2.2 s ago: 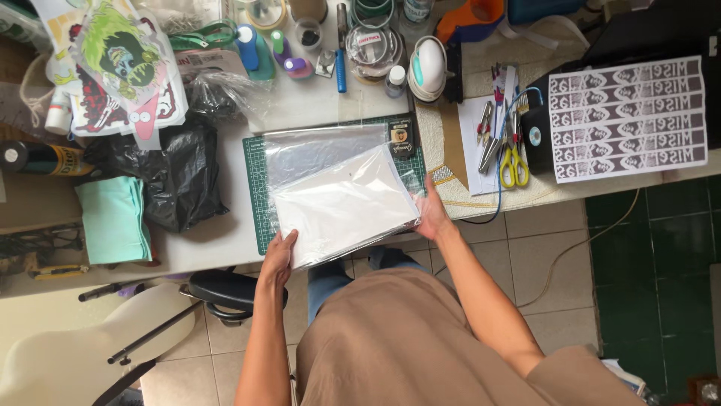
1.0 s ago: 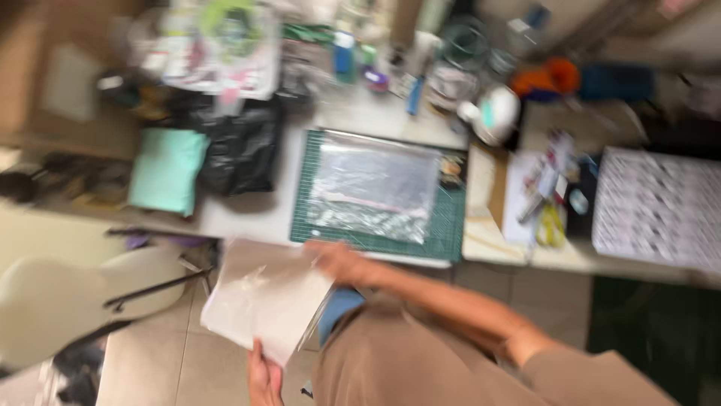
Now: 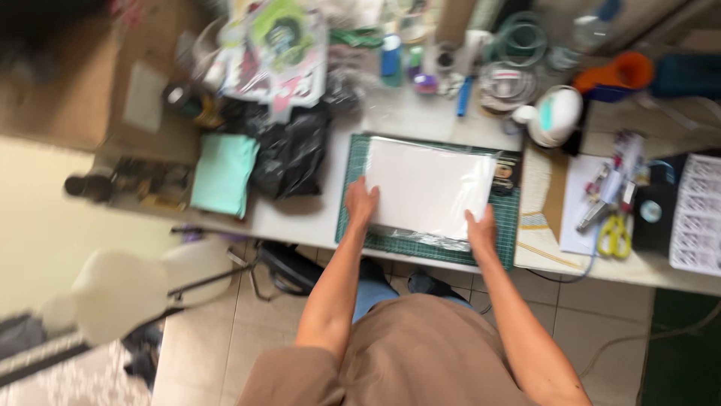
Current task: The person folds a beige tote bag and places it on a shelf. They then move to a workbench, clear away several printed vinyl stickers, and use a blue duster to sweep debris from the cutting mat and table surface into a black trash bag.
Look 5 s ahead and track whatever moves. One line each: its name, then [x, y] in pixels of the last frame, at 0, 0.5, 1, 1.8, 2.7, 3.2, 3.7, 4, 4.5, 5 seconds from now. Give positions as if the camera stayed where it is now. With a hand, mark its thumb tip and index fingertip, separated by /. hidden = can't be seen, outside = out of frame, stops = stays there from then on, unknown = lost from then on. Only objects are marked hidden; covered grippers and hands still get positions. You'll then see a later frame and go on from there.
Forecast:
plastic-wrapped stack of white sheets: [427, 189] [424, 218] [296, 353] [229, 159] [87, 107] [75, 130] [85, 125] [82, 122] [100, 113] [108, 105]
left hand: [379, 186]/[361, 171] [372, 226]/[361, 220] [297, 302]/[298, 282] [139, 245]/[154, 200] [74, 148]/[85, 153] [55, 166]/[58, 162] [46, 156]/[53, 151] [29, 143]/[37, 140] [68, 135]/[76, 133] [65, 131]/[72, 131]
right hand: [461, 205]/[475, 199] [462, 230]/[464, 223] [346, 349]/[308, 358] [317, 151]/[324, 131] [142, 78]/[147, 86] [36, 67]/[42, 62] outside [1, 26]/[14, 26] [18, 98]/[8, 89] outside

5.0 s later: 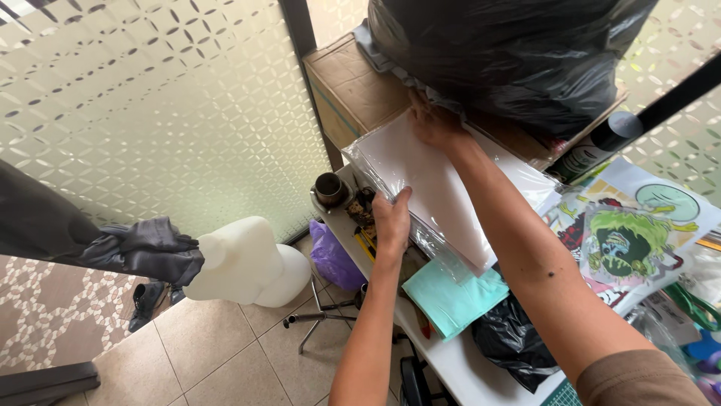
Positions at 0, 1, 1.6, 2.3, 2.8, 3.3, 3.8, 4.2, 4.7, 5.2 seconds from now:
plastic-wrapped stack of white sheets: [445, 192] [397, 144] [404, 149] [415, 159] hidden hidden hidden hidden hidden hidden
left hand: [408, 189]/[400, 184] [362, 142]/[357, 140] [376, 162]/[358, 156] [379, 262]/[370, 244] outside outside outside outside outside outside
right hand: [409, 106]/[410, 82] [414, 196]/[421, 169] [420, 214]/[425, 188] outside outside outside outside outside outside outside

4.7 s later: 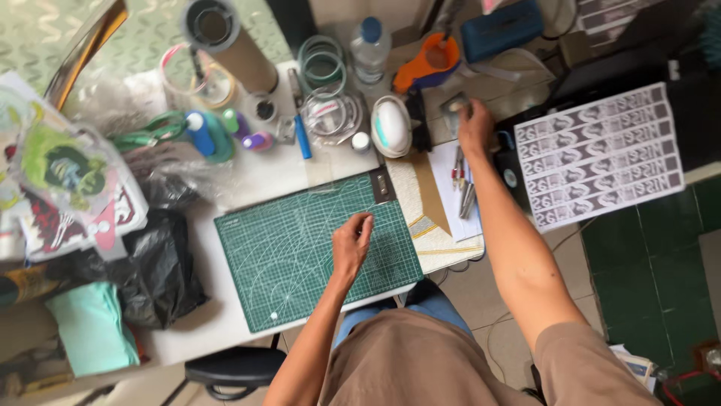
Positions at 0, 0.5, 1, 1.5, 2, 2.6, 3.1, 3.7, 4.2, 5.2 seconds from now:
flat dark brown box with white end: [382, 185] [382, 185] [379, 184] [378, 185] [374, 190] [372, 192] [367, 197] [361, 197] [348, 193] [215, 97]
left hand: [370, 218]/[369, 216] [365, 221]/[366, 220] [370, 222]/[370, 219] [369, 205]/[363, 195] [367, 199]/[362, 186] [366, 197]/[362, 186] [360, 206]/[354, 191] [357, 205]/[353, 187] [347, 191]/[350, 185] [234, 126]/[230, 118]
right hand: [455, 93]/[466, 82] [408, 157]/[408, 161] [373, 191]/[377, 174] [381, 185]/[383, 170] [377, 203]/[383, 174] [379, 204]/[378, 177] [379, 192]/[381, 171] [360, 190]/[370, 175] [349, 189]/[344, 179] [220, 96]/[220, 95]

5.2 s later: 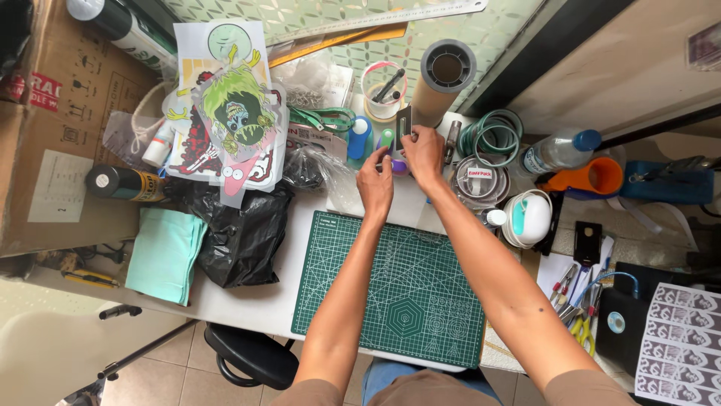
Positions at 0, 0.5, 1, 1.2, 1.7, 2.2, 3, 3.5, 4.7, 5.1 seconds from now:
blue fluffy duster: hidden hidden hidden hidden outside outside [603, 329] [459, 301] [344, 288] [324, 315]
left hand: [388, 152]/[385, 142] [385, 179]/[386, 169] [381, 200]/[381, 192] [382, 206]/[381, 196] [441, 289]/[441, 280] [510, 312]/[510, 301] [509, 376]/[500, 365] [396, 380]/[392, 374] [222, 255]/[223, 246] [190, 287]/[198, 273]
right hand: [402, 126]/[399, 124] [394, 119]/[402, 115] [390, 119]/[406, 117] [402, 156]/[417, 138] [507, 370]/[530, 353] outside outside [524, 404]/[524, 385] [401, 367]/[403, 352] [402, 384]/[405, 368]

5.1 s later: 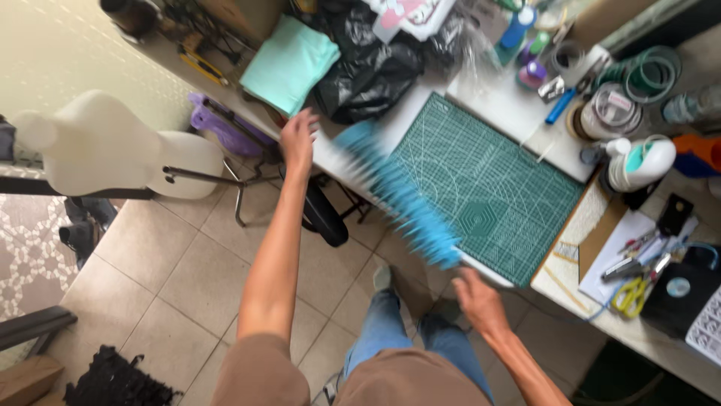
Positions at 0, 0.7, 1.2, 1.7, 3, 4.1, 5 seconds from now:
blue fluffy duster: [399, 195] [326, 213] [344, 172] [278, 163] [424, 264] [556, 281] [512, 229]
black chair with round seat: [321, 214] [326, 227] [332, 247] [312, 281] stops
left hand: [305, 105]/[310, 101] [321, 209]/[304, 216] [314, 282]/[306, 292] [290, 330]/[281, 336] [371, 206]/[372, 196] [390, 256]/[392, 248] [404, 271]/[405, 269]
right hand: [456, 277]/[461, 267] [403, 266]/[409, 255] [374, 252]/[382, 248] [339, 220]/[350, 214] [481, 333]/[487, 323] [540, 372]/[539, 372] [510, 323]/[512, 326]

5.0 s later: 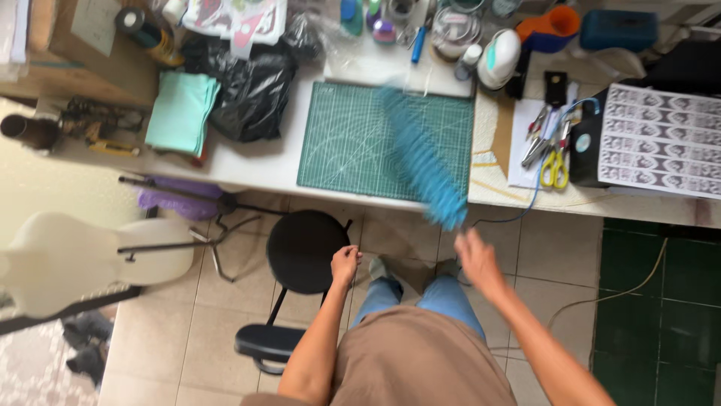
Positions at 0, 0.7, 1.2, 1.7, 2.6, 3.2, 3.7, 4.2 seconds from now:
blue fluffy duster: [424, 158] [311, 232] [315, 197] [468, 173] [358, 126] [342, 102] [345, 156] [318, 240]
left hand: [359, 238]/[362, 236] [341, 236]/[345, 237] [337, 268]/[344, 267] [343, 267]/[347, 269] [341, 262]/[343, 263] [308, 234]/[314, 235] [319, 262]/[323, 260] [318, 267]/[321, 267]
right hand: [457, 235]/[463, 238] [383, 267]/[389, 261] [380, 253]/[389, 249] [478, 263]/[486, 267] [398, 187]/[408, 190] [392, 159]/[402, 159] [408, 205]/[416, 205] [394, 250]/[400, 247]

